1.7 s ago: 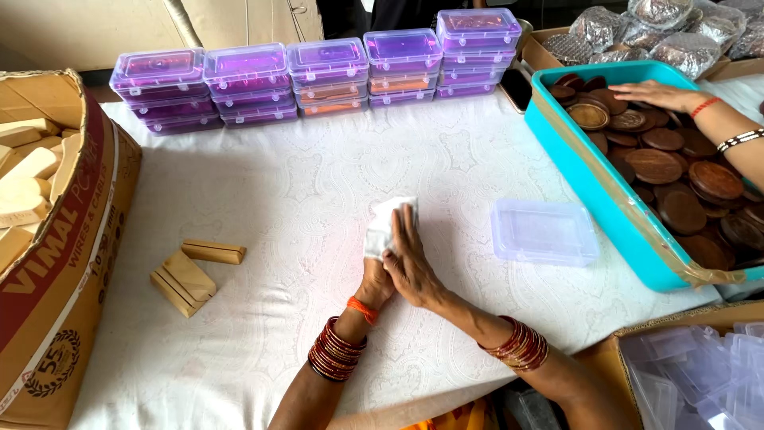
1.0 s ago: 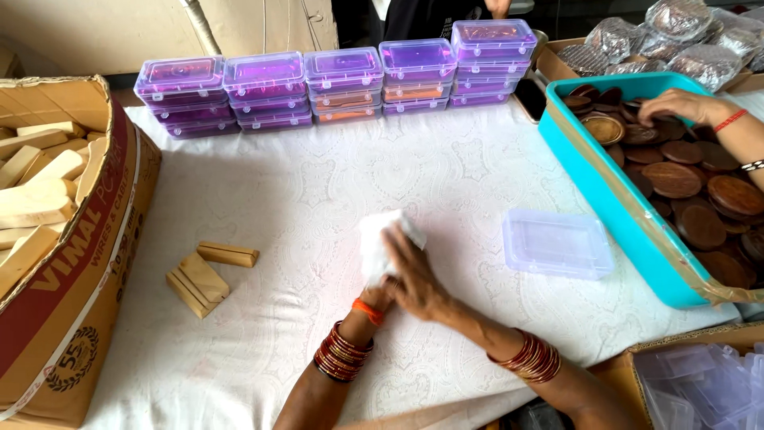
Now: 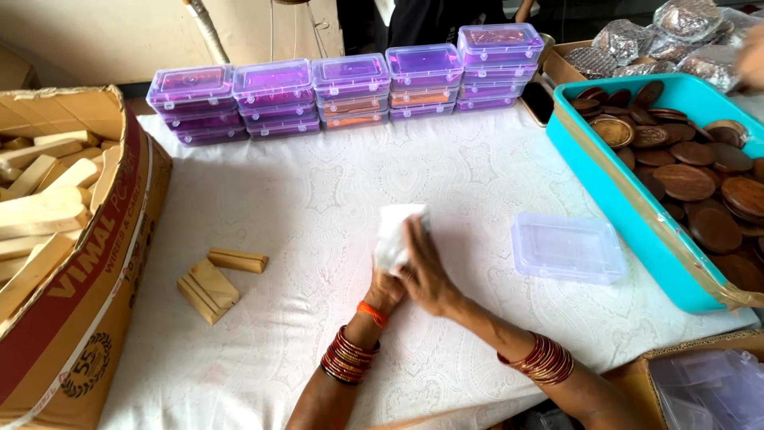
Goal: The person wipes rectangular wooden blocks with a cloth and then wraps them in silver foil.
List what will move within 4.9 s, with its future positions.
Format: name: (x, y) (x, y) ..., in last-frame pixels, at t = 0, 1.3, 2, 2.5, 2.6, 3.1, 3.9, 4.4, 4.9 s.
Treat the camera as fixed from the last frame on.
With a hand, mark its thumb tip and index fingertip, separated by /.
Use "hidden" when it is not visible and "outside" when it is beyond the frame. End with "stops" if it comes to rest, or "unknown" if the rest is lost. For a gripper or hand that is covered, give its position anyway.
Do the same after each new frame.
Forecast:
white cloth: (396, 234) (373, 264) (407, 223) (400, 229) (416, 214) (414, 218) (369, 259) (373, 259) (388, 241)
grooved wooden block: hidden (384, 230) (405, 265) (400, 264) (412, 261) (415, 260) (388, 225) (394, 221) hidden
left hand: (390, 250)/(403, 222) (381, 247)/(404, 218) (395, 235)/(412, 218) (382, 233)/(406, 219) (409, 237)/(424, 233) (409, 236)/(418, 223) (374, 240)/(381, 216) (392, 237)/(402, 221) (359, 226)/(394, 227)
right hand: (402, 269)/(411, 221) (374, 308)/(382, 255) (403, 253)/(422, 210) (398, 256)/(414, 215) (417, 241)/(434, 202) (421, 250)/(435, 207) (377, 305)/(387, 239) (374, 303)/(375, 243) (390, 267)/(389, 243)

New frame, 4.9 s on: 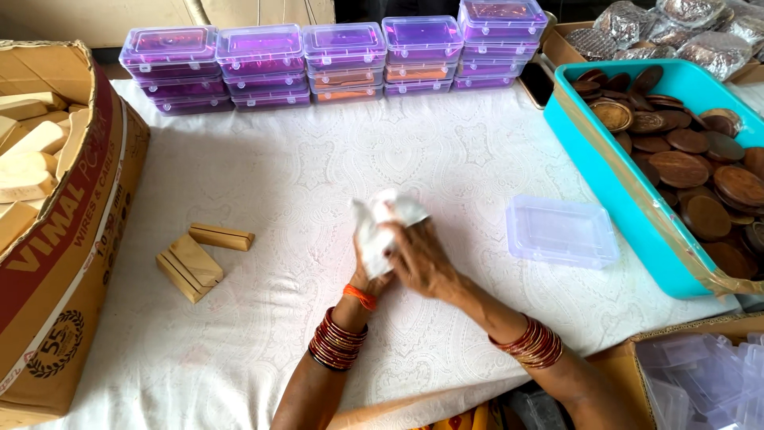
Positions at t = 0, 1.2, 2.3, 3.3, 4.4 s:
white cloth: (383, 226) (405, 218) (382, 231) (378, 226) (368, 244)
left hand: (353, 210)/(390, 212) (397, 216)/(410, 203) (384, 233)/(387, 199) (387, 212)/(404, 203) (371, 218)/(381, 195)
right hand: (386, 253)/(383, 228) (395, 241)/(418, 196) (380, 277)/(385, 223) (373, 278)/(379, 220) (367, 297)/(369, 242)

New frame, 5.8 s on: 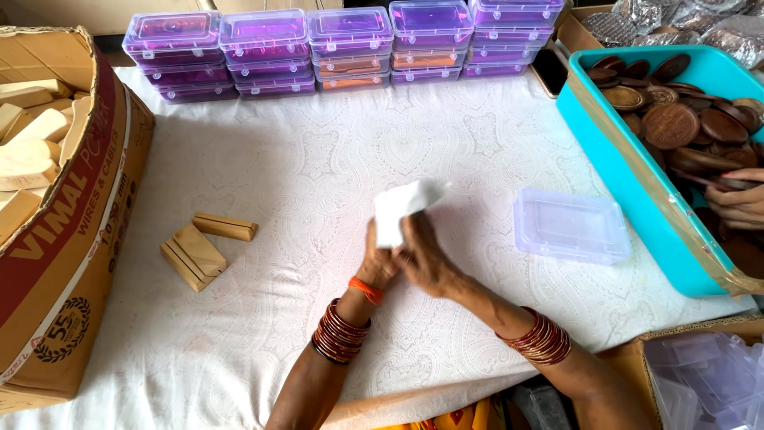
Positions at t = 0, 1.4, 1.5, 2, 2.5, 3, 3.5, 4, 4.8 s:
white cloth: (402, 208) (412, 193) (404, 202) (406, 200) (411, 202) (419, 193) (407, 199) (414, 197) (381, 236)
grooved wooden block: hidden (398, 241) (394, 242) (395, 241) (398, 243) (400, 237) (395, 238) (398, 239) (381, 202)
left hand: (388, 213)/(403, 197) (404, 207)/(411, 193) (389, 201)/(405, 195) (389, 204)/(407, 199) (397, 207)/(414, 200) (398, 206)/(418, 199) (384, 203)/(408, 195) (373, 196)/(407, 194) (377, 213)/(377, 194)
right hand: (405, 245)/(410, 192) (402, 244)/(412, 195) (399, 249)/(409, 196) (406, 241)/(421, 192) (410, 246)/(424, 192) (412, 241)/(423, 185) (405, 244)/(416, 186) (402, 242)/(413, 189) (382, 289)/(385, 233)

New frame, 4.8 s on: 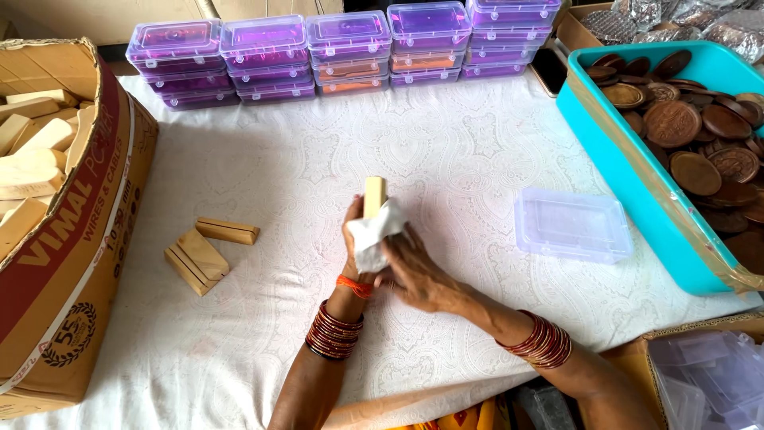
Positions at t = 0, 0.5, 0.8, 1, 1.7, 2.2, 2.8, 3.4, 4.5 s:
white cloth: (375, 235) (372, 241) (409, 209) (385, 239) (386, 231) (379, 234) (391, 228) (402, 210) (474, 185)
grooved wooden block: (375, 202) (369, 204) (401, 197) (373, 205) (398, 201) (389, 204) (395, 196) (407, 190) (550, 281)
left hand: (371, 212)/(371, 194) (356, 204)/(381, 203) (391, 212)/(406, 195) (354, 199)/(355, 179) (371, 210)/(380, 186) (366, 205)/(373, 182) (384, 209)/(388, 184) (391, 205)/(401, 187) (408, 217)/(404, 199)
right hand: (377, 289)/(378, 232) (373, 285)/(378, 231) (401, 241)/(409, 205) (381, 276)/(382, 228) (380, 268)/(383, 220) (379, 272)/(384, 221) (386, 265)/(389, 215) (393, 247)/(385, 224) (460, 197)/(471, 181)

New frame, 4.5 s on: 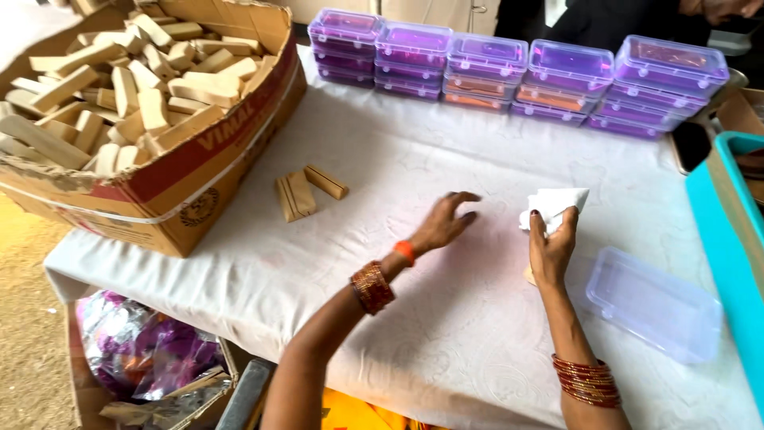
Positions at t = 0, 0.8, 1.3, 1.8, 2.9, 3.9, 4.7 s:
white cloth: (553, 208) (530, 213) (506, 228) (492, 249) (551, 224) (495, 243) (486, 258)
grooved wooden block: (326, 182) (360, 192) (473, 223) (466, 221) (467, 221) (454, 212) (455, 214)
left hand: (477, 217)/(480, 201) (361, 193)/(369, 183) (483, 213)/(486, 216) (483, 207)/(491, 209) (462, 192)/(492, 194) (483, 219)/(484, 196) (481, 218)/(477, 197)
right hand: (534, 214)/(552, 204) (519, 225)/(541, 201) (523, 218)/(509, 213) (512, 217)/(493, 222) (566, 212)/(558, 212) (512, 227)/(517, 233) (491, 249)/(497, 236)

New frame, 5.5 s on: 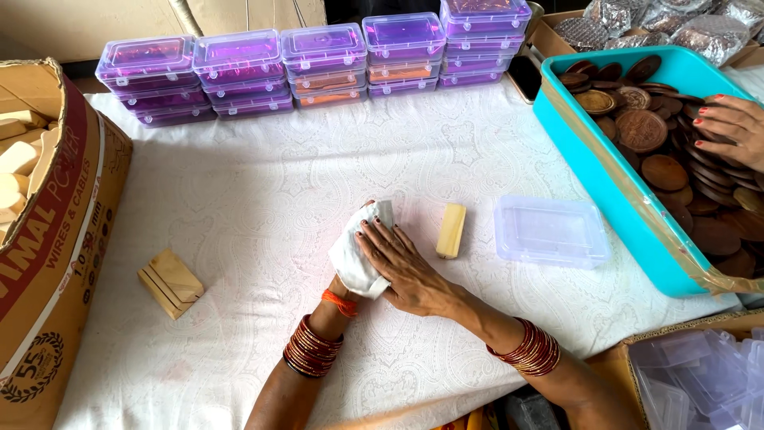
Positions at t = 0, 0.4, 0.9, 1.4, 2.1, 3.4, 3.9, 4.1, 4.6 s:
white cloth: (361, 251) (366, 242) (360, 256) (367, 253) (393, 222) (377, 245) (383, 239) (396, 239) (387, 246)
grooved wooden block: hidden hidden hidden hidden (389, 252) hidden hidden (394, 262) (387, 270)
left hand: (361, 233)/(377, 214) (364, 233)/(387, 214) (353, 242)/(372, 217) (368, 247)/(385, 221) (374, 221)/(395, 212) (365, 248)/(383, 206) (353, 231)/(366, 199) (392, 225)/(413, 222) (384, 231)/(404, 217)
right hand: (377, 281)/(360, 232) (368, 276)/(372, 221) (365, 287)/(357, 234) (369, 291)/(359, 239) (393, 241)/(398, 195) (371, 270)/(357, 231) (378, 273)/(373, 221) (405, 229)/(410, 185) (388, 245)/(399, 198)

